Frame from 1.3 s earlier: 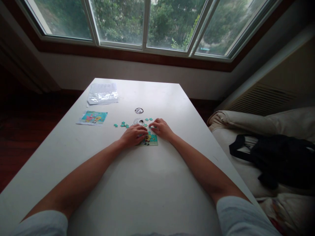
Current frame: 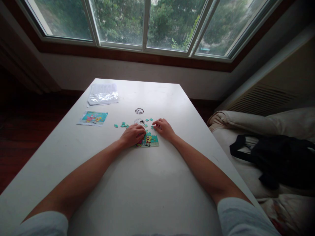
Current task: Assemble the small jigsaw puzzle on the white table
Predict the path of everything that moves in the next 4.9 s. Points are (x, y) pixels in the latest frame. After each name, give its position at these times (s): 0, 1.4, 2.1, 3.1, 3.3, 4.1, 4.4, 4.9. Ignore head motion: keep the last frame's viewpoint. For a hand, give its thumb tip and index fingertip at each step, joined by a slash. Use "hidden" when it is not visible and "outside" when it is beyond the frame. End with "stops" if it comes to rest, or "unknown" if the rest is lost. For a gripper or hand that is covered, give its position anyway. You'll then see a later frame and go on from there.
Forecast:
small teal puzzle piece: (116, 126) (116, 126) (116, 126) hidden hidden hidden hidden (131, 121)
left hand: (144, 134)/(146, 135) (145, 134)/(147, 134) (141, 128)/(142, 129) (129, 122)/(134, 120) (125, 120)/(129, 118) (128, 126)/(127, 126) (127, 126)/(126, 125) (130, 123)/(133, 120)
right hand: (154, 127)/(153, 126) (152, 127)/(149, 121) (152, 125)/(149, 121) (150, 128)/(148, 121) (151, 128)/(148, 121) (153, 128)/(151, 126) (158, 125)/(154, 124) (160, 124)/(158, 124)

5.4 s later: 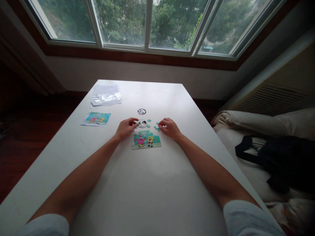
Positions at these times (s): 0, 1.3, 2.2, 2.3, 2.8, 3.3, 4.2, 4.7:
small teal puzzle piece: (157, 123) (151, 127) (142, 128) (142, 128) (141, 128) (145, 122) (149, 123) (149, 124)
left hand: (139, 125)/(139, 121) (151, 149)/(154, 141) (148, 149)/(150, 139) (149, 149)/(150, 139) (148, 149)/(150, 139) (147, 147)/(150, 138) (147, 146)/(149, 139) (148, 148)/(152, 143)
right hand: (160, 126)/(159, 127) (152, 128)/(153, 128) (143, 129)/(142, 129) (142, 129)/(142, 129) (142, 130)/(141, 129) (146, 122)/(143, 123) (150, 126)/(148, 124) (149, 125)/(151, 125)

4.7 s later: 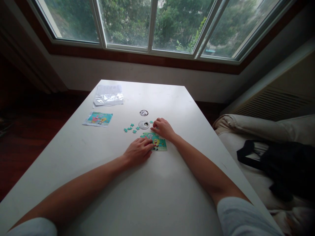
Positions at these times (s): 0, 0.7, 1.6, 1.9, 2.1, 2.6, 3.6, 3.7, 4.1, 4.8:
right hand: (152, 128)/(154, 128) (154, 126)/(153, 123) (157, 124)/(154, 125) (164, 122)/(160, 122) (166, 124)/(163, 124) (161, 132)/(161, 129) (156, 128)/(153, 127) (156, 128)/(153, 126) (156, 129)/(153, 128) (155, 130)/(154, 129)

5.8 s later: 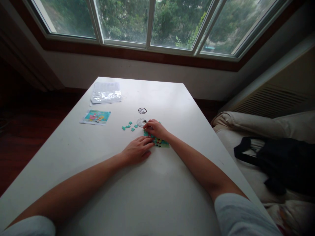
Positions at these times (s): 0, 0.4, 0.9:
right hand: (146, 130)/(144, 129) (146, 130)/(144, 129) (155, 120)/(152, 121)

